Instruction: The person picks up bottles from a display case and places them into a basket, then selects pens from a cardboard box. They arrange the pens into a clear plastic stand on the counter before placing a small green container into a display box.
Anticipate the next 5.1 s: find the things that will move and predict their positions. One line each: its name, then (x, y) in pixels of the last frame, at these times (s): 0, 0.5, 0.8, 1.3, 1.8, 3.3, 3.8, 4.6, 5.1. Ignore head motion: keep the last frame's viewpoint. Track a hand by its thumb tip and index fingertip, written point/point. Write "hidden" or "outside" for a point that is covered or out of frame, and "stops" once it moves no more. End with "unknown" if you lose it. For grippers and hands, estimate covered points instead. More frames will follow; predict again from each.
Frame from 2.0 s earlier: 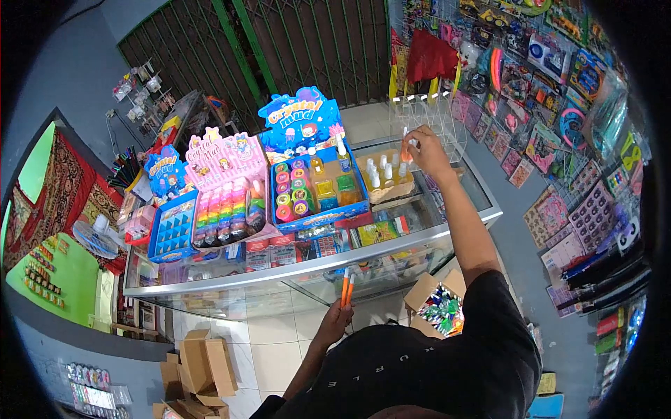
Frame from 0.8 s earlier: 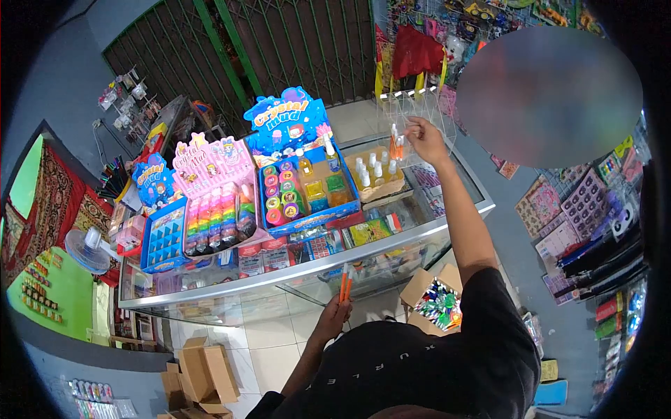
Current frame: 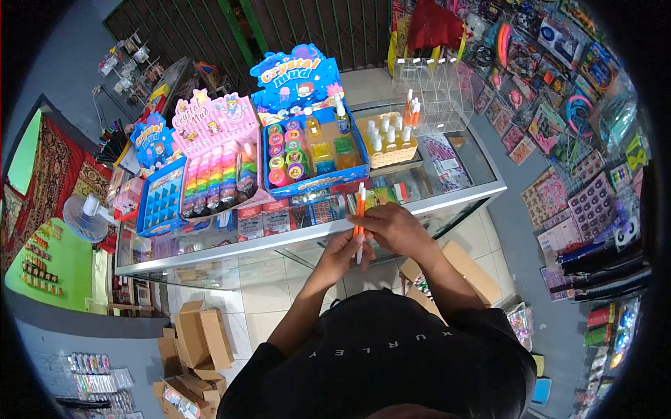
pair of orange pens with white caps: (360, 215) (428, 153) (457, 101) (418, 114) stops
left hand: (359, 234)/(373, 237) (363, 264)/(375, 265) (355, 268)/(364, 265) (352, 271)/(359, 270) (346, 276)/(353, 274) (325, 284)/(332, 285) (356, 264)/(359, 266) (417, 292)/(412, 296) (424, 299)/(417, 303)
right hand: (372, 233)/(353, 219) (418, 160)/(417, 156) (449, 102)/(451, 100) (423, 95)/(425, 93) (416, 96)/(418, 87) (405, 173)/(411, 171) (376, 287)/(379, 286) (431, 320)/(435, 320) (442, 309)/(444, 308)

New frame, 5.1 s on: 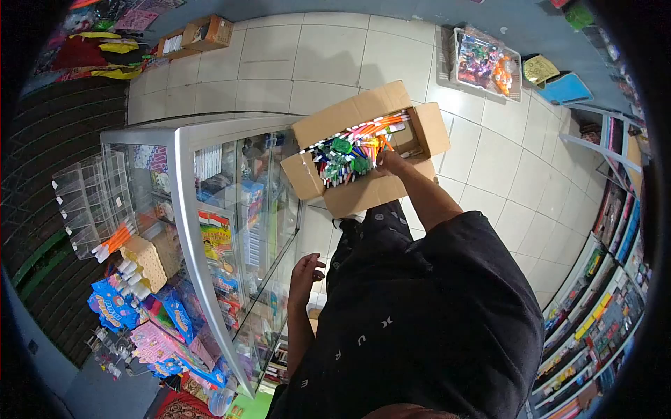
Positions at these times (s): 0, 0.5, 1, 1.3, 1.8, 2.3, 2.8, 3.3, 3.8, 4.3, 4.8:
small green jar with green lid: (360, 164) (355, 164) (345, 150) (314, 161) (221, 306) (224, 342) (207, 350) (199, 343) (193, 339) stops
left hand: (314, 257)/(319, 256) (319, 266)/(323, 265) (314, 265)/(319, 263) (300, 263)/(305, 258) (231, 332)/(223, 323) (228, 356)/(221, 349) (212, 359)/(204, 355) (209, 347)/(197, 345) (199, 345)/(189, 343) stops
right hand: (375, 170)/(376, 164) (365, 170)/(357, 151) (352, 155)/(350, 151) (322, 149)/(308, 162) (213, 308)/(217, 311) (226, 350)/(220, 334) (213, 357)/(204, 350) (200, 351)/(191, 348) (159, 307)/(154, 310) (157, 302)/(151, 308) (161, 306)/(162, 311)

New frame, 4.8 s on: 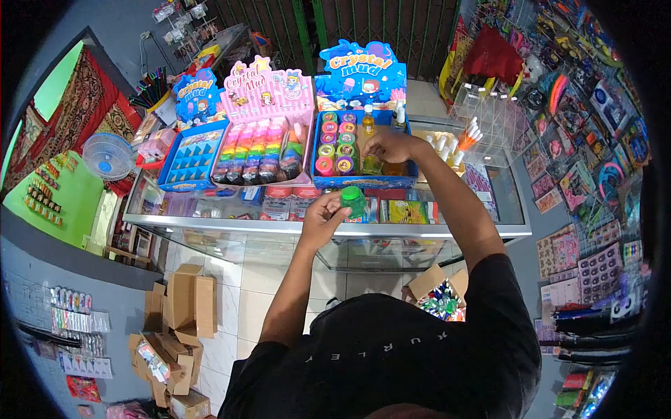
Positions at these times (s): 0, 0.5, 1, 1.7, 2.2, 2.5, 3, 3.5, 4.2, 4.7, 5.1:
small green jar with green lid: (353, 202) (353, 202) (354, 202) (354, 203) (361, 204) (396, 132) (399, 146) stops
left hand: (348, 211)/(347, 194) (349, 211)/(347, 194) (347, 212)/(346, 195) (349, 213)/(347, 194) (348, 214)/(344, 193) (348, 210)/(346, 196) (348, 211)/(347, 205) (347, 211)/(346, 208) (355, 230)/(353, 227) (397, 307)/(396, 305) (410, 312)/(408, 311)
right hand: (378, 158)/(364, 153) (395, 149)/(392, 149) (399, 149)/(390, 146) (398, 166)/(378, 143) (368, 208)/(356, 194) (402, 139)/(391, 125) (405, 154)/(393, 140) (402, 151)/(390, 141) (393, 303)/(393, 296) (428, 330)/(431, 323) (423, 349)/(424, 349)

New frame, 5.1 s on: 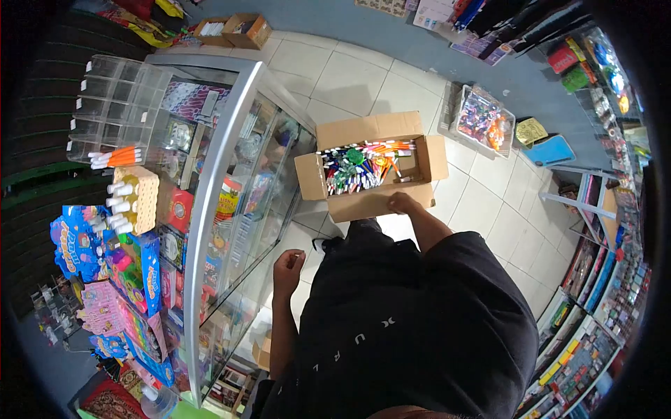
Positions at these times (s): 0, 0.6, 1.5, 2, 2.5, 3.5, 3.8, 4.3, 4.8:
small green jar with green lid: (354, 156) (354, 156) (382, 162) (392, 164) (400, 166) (397, 179) (403, 182) hidden hidden
left hand: (303, 255)/(302, 255) (314, 271)/(313, 271) (318, 274)/(317, 275) (323, 274)/(323, 276) (327, 286)/(325, 287) (324, 287)/(323, 289) (319, 282)/(318, 283) (293, 259)/(291, 256) (267, 287)/(248, 273)
right hand: (388, 209)/(390, 205) (353, 171)/(363, 163) (385, 150)/(376, 156) (406, 175)/(411, 170) (399, 176)/(402, 173) (398, 181)/(401, 176) (396, 179)/(401, 171) (366, 186)/(377, 177) (261, 287)/(260, 277)

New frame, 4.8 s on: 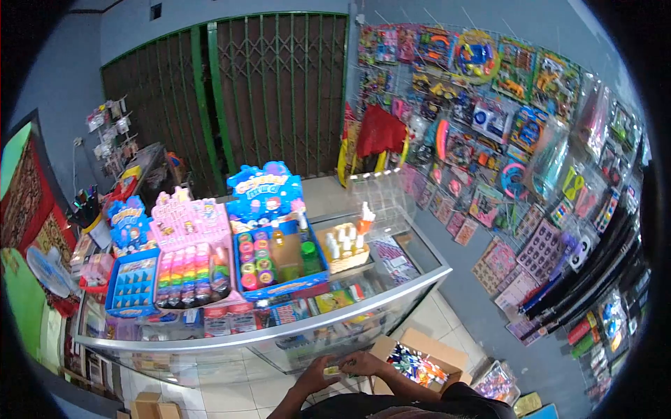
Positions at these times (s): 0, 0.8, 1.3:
small yellow bottle with white cap: (331, 371) (273, 347) (268, 322)
left hand: (338, 376)/(334, 358) (285, 352)/(284, 349) (286, 326)/(278, 324)
right hand: (342, 371)/(341, 366) (310, 328)/(310, 305) (310, 328)/(300, 311)

